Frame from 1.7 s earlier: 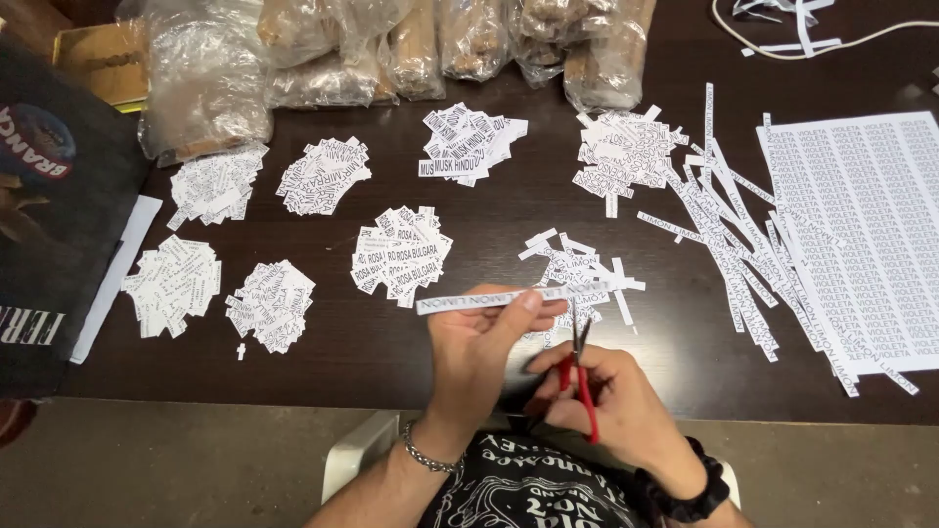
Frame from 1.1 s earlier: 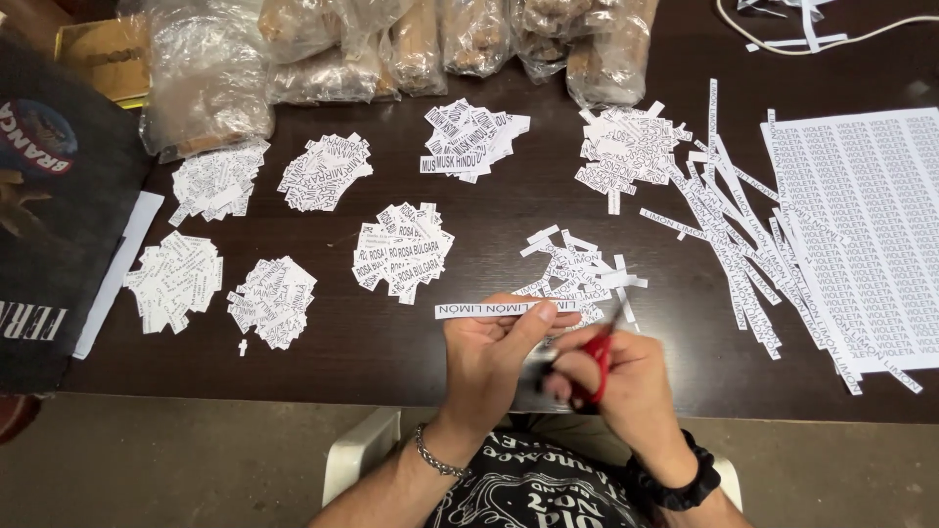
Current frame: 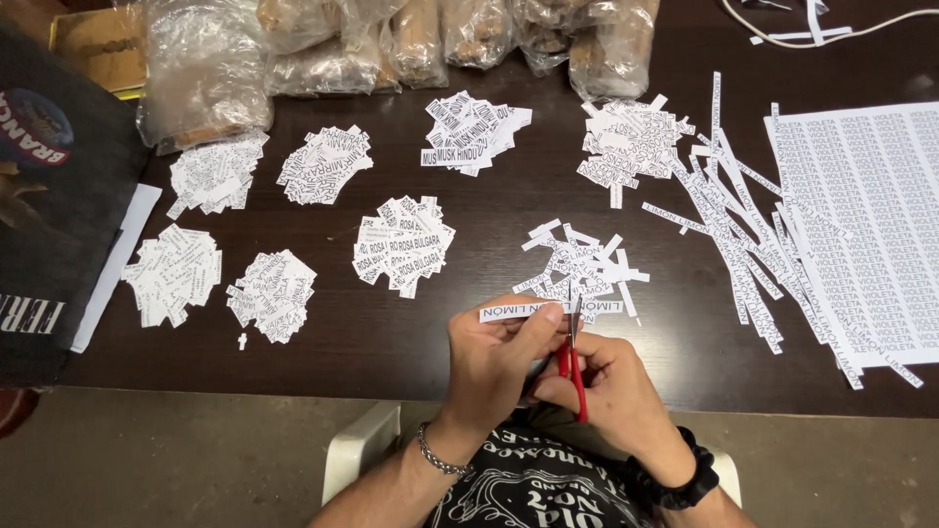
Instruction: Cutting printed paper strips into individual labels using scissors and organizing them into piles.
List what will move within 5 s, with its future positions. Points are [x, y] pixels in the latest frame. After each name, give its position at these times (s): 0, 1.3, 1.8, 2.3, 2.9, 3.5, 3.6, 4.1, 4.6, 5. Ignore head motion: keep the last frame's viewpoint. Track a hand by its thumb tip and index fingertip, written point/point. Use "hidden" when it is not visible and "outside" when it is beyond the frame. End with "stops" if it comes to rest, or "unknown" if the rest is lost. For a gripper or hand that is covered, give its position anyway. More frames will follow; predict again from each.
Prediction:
red-handled scissors: [574, 359] [574, 367] [575, 360] [713, 413] [785, 442] [792, 441] [802, 443] [791, 433] [792, 448] [799, 447]
LIMON printed paper strip: [549, 309] [572, 311] [570, 313] hidden hidden hidden hidden hidden hidden hidden
left hand: [556, 309]/[569, 333] [554, 321]/[557, 351] [553, 323]/[556, 350] [619, 385]/[569, 403] [632, 333]/[635, 272] [630, 231]/[640, 211] [594, 200]/[637, 186] [602, 219]/[658, 210] [605, 196]/[667, 180] [629, 198]/[625, 166]
right hand: [532, 384]/[550, 385] [532, 397]/[543, 395] [537, 385]/[531, 384] [747, 459]/[652, 442] [818, 493]/[711, 462] [820, 492]/[715, 461] [835, 495]/[721, 463] [822, 481]/[714, 457] [816, 498]/[715, 468] [824, 496]/[722, 470]

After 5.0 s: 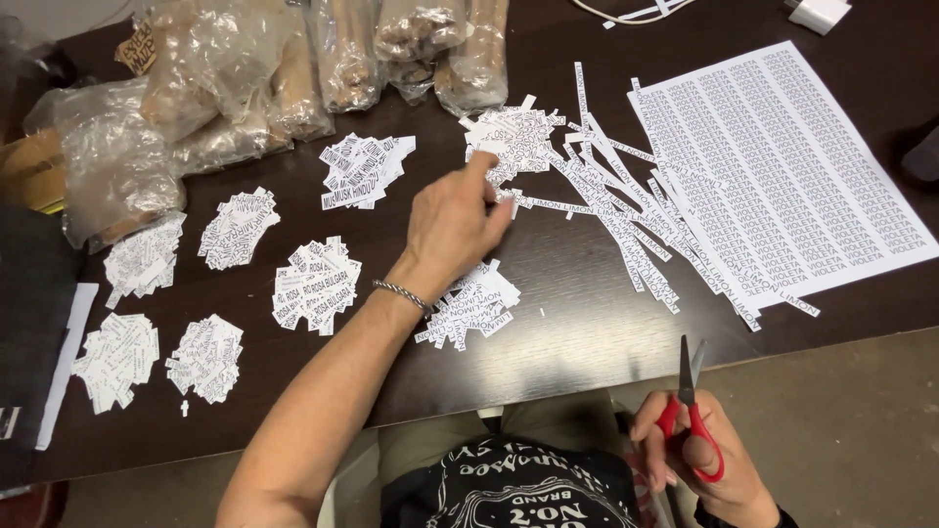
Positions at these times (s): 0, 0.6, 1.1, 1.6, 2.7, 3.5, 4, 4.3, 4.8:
red-handled scissors: [688, 403] [698, 408] [705, 419] [711, 408] [671, 421] [547, 390] [503, 368] [476, 361] [479, 372]
LIMON printed paper strip: [560, 207] [560, 207] [588, 216] [644, 359] [554, 410] [436, 397] [390, 307] [369, 333] [402, 328]
left hand: [508, 200]/[498, 171] [505, 204]/[546, 195] [525, 227]/[564, 218] [581, 379]/[594, 370] [506, 429]/[512, 430] [461, 394]/[486, 425] [388, 309]/[403, 295] [396, 313]/[406, 317] [403, 320]/[410, 333]
right hand: [702, 447]/[634, 440] [715, 449]/[641, 442] [717, 462]/[643, 448] [657, 412]/[645, 389] [619, 429]/[613, 418] [485, 405]/[498, 391] [473, 413]/[470, 371] [442, 406]/[444, 373] [447, 419]/[444, 391]

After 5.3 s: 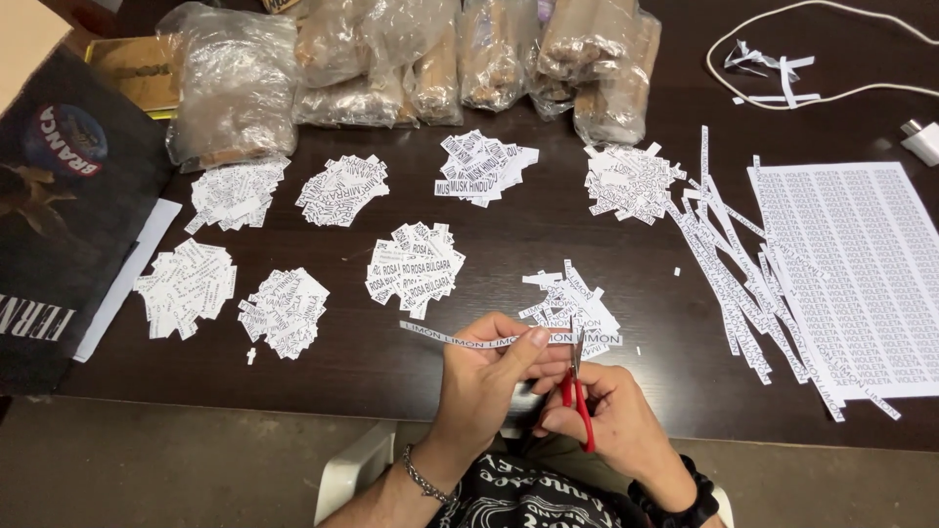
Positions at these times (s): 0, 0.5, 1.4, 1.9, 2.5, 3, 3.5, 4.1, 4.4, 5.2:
red-handled scissors: [577, 387] [640, 346] [564, 376] [645, 335] [568, 379] [600, 362] [653, 340] [569, 382] [618, 357] [642, 351]
LIMON printed paper strip: [509, 340] [501, 347] [517, 324] [529, 337] [536, 322] [516, 327] [554, 324] [565, 327] [561, 342] [575, 345]
left hand: [546, 332]/[540, 344] [556, 343]/[560, 345] [543, 317]/[544, 325] [550, 330]/[561, 326] [543, 316]/[544, 326] [545, 321]/[546, 326] [529, 322]/[534, 321] [548, 322]/[551, 330] [547, 328]/[552, 326] [564, 351]/[571, 352]
right hand: [536, 418]/[536, 401] [576, 348]/[589, 318] [523, 397]/[522, 384] [581, 334]/[597, 317] [531, 405]/[525, 384] [560, 359]/[555, 354] [603, 336]/[601, 330] [530, 405]/[525, 388] [571, 357]/[564, 356] [577, 351]/[590, 338]

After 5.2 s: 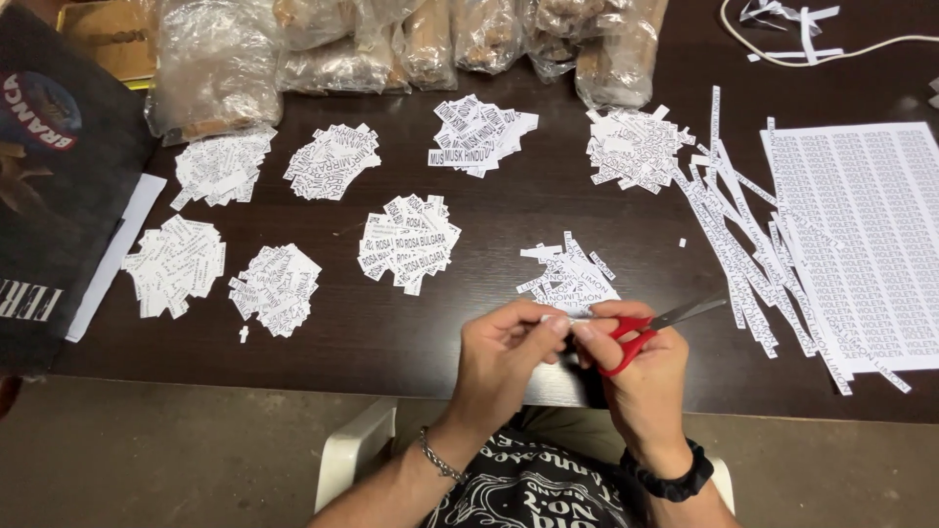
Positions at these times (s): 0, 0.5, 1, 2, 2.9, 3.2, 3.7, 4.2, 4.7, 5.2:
red-handled scissors: [646, 327] [846, 442] outside [835, 414] [664, 333] [557, 371] [568, 356] [644, 328] [661, 334] [570, 373]
LIMON printed paper strip: hidden hidden [839, 333] [679, 427] [497, 317] [474, 296] [476, 306] [517, 342] [506, 320] [506, 320]
left hand: [563, 328]/[572, 328] [643, 336]/[603, 332] [848, 413]/[875, 403] [591, 455]/[611, 476] [545, 318]/[557, 322] [538, 299]/[544, 301] [556, 314]/[565, 337] [564, 333]/[569, 328] [536, 316]/[545, 318] [548, 315]/[550, 325]
right hand: [578, 328]/[592, 313] [784, 403]/[790, 395] outside [760, 387]/[779, 352] [598, 311]/[620, 298] [511, 407]/[518, 374] [528, 369]/[525, 371] [577, 326]/[600, 295] [600, 330]/[623, 310] [529, 405]/[524, 360]

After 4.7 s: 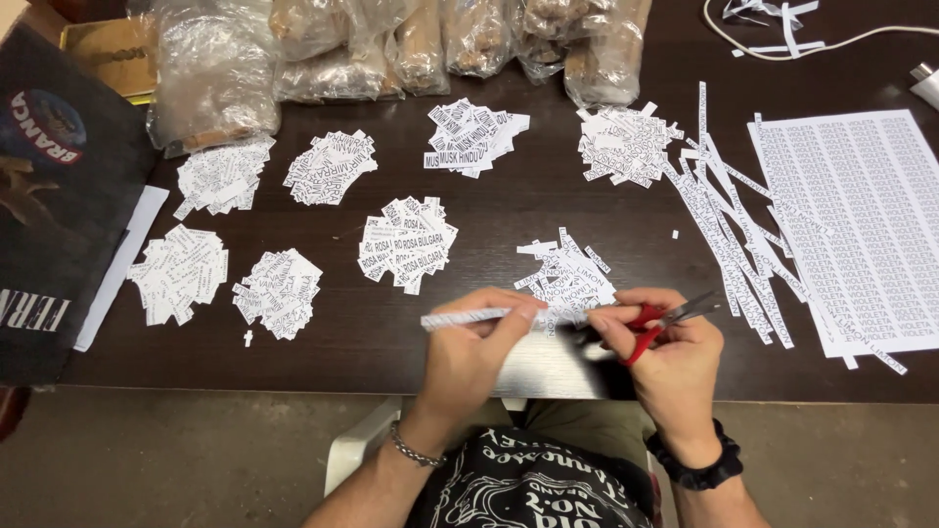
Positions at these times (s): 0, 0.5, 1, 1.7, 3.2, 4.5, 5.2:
red-handled scissors: [654, 323] [567, 364] [578, 350] [605, 345] [635, 330] [723, 416] [873, 472]
LIMON printed paper strip: [503, 314] [503, 313] [484, 317] [511, 302] [535, 310] hidden hidden
left hand: [532, 309]/[540, 310] [543, 306]/[545, 316] [540, 305]/[545, 311] [517, 293]/[526, 294] [528, 308]/[539, 311] [635, 389]/[547, 371] [725, 396]/[725, 404]
right hand: [595, 321]/[616, 301] [529, 397]/[522, 353] [538, 362]/[536, 365] [567, 369]/[551, 346] [585, 335]/[571, 340] [740, 458]/[661, 447] [842, 482]/[784, 457]

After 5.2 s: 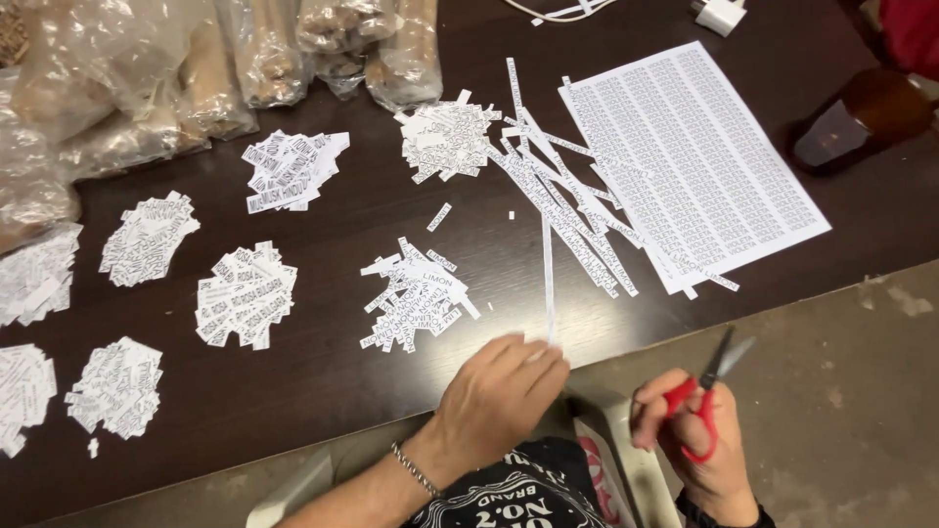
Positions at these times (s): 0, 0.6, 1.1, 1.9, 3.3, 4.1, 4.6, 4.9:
red-handled scissors: [704, 393] [601, 367] [511, 342] [508, 305] [463, 323] [403, 386] [420, 364] [461, 315]
LIMON printed paper strip: [549, 276] [527, 407] [342, 447] [278, 340] [318, 358] [316, 346] [299, 358] [340, 359]
left hand: [559, 364]/[562, 371] [401, 495]/[432, 479] [255, 498]/[209, 475] [279, 353]/[322, 364] [347, 351]/[365, 339] [334, 335]/[368, 331] [334, 341]/[365, 353] [360, 353]/[380, 342]
right hand: [677, 413]/[640, 400] [549, 364]/[548, 342] [471, 372]/[465, 349] [461, 308]/[464, 298] [405, 343]/[407, 342] [368, 432]/[370, 402] [384, 390]/[387, 396] [400, 335]/[414, 312]

